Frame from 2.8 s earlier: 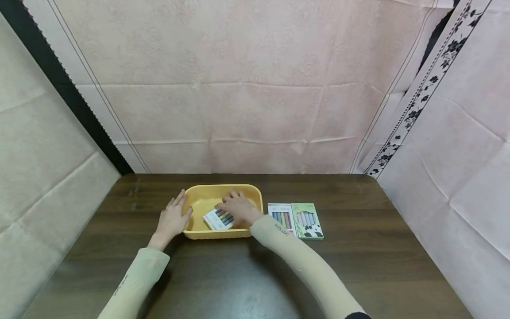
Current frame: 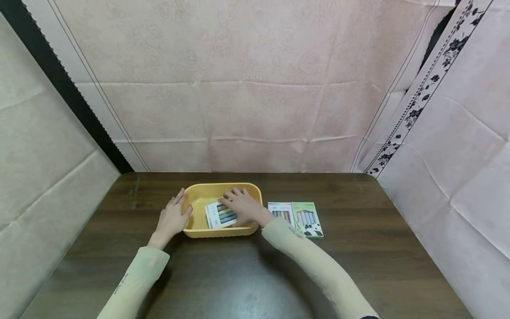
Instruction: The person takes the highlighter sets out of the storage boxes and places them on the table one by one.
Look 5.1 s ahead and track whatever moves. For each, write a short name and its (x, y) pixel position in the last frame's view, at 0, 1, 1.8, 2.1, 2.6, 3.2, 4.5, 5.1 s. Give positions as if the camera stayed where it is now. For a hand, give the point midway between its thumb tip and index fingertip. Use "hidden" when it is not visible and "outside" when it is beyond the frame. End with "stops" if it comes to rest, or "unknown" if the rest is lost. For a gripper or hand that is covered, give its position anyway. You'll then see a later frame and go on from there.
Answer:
white highlighter set box: (225, 214) (229, 208) (237, 207) (240, 207) (246, 205) (256, 206) (276, 205) (283, 207)
right hand: (221, 214) (228, 208) (234, 209) (237, 208) (244, 206) (253, 206) (274, 206) (282, 208)

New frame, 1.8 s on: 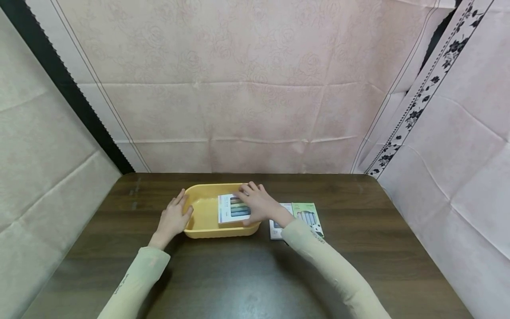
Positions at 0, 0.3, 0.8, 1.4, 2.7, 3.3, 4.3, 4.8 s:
white highlighter set box: (237, 207) (241, 207) (247, 205) (256, 206) (276, 206) (284, 208) (299, 209) (306, 209)
right hand: (235, 209) (238, 209) (245, 206) (254, 207) (275, 206) (283, 208) (296, 209) (304, 209)

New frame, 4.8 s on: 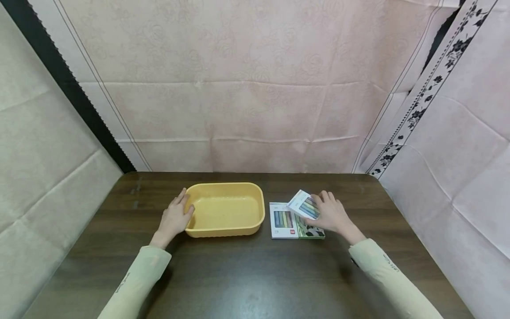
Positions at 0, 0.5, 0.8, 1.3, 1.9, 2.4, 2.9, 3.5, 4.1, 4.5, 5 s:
white highlighter set box: (307, 208) (315, 210) (319, 212) (324, 213) (331, 216) (335, 217) (335, 216) (334, 218) stops
right hand: (306, 208) (314, 210) (319, 211) (324, 213) (332, 217) (335, 216) (335, 216) stops

